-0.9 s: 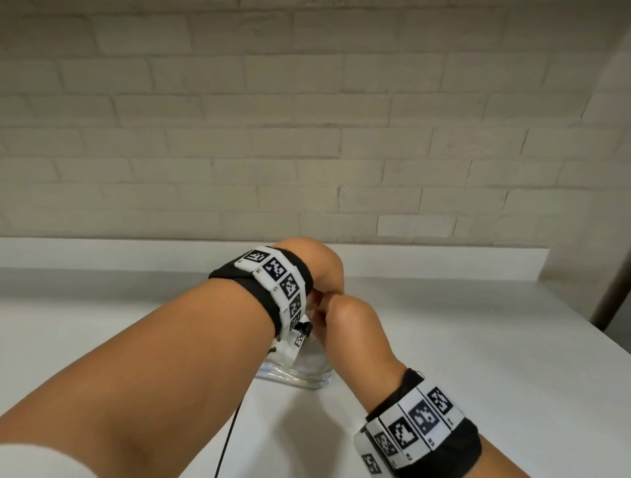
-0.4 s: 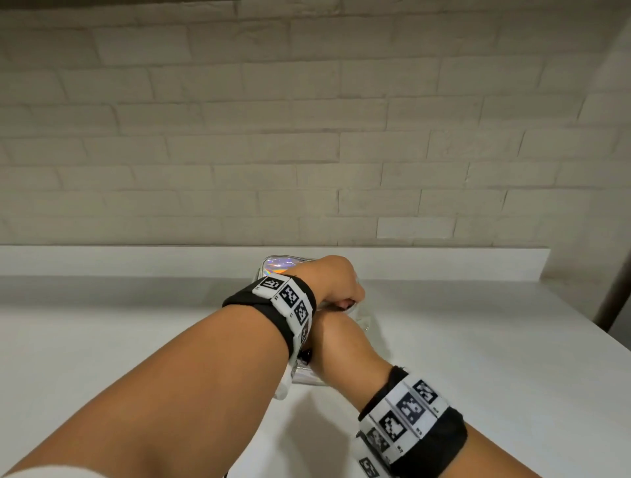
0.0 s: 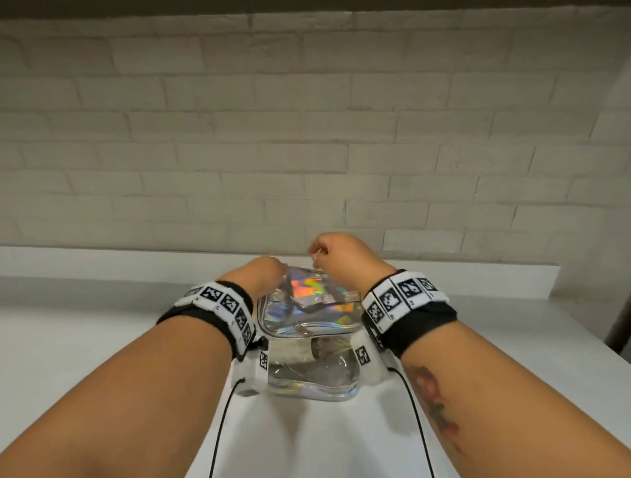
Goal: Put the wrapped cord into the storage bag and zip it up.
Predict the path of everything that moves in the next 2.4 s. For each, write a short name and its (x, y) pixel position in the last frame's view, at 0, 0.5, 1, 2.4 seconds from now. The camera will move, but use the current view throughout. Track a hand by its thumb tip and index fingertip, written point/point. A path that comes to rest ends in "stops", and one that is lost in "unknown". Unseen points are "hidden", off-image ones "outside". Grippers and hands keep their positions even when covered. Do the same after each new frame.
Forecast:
clear storage bag with holographic lid: (310, 333) (316, 344) (324, 339) (332, 330)
left hand: (288, 268)/(284, 272) (293, 286)/(301, 286) (283, 288)/(274, 297) (291, 334)/(303, 330)
right hand: (317, 255)/(310, 254) (314, 282)/(314, 286) (335, 281)/(333, 281) (324, 262)/(327, 260)

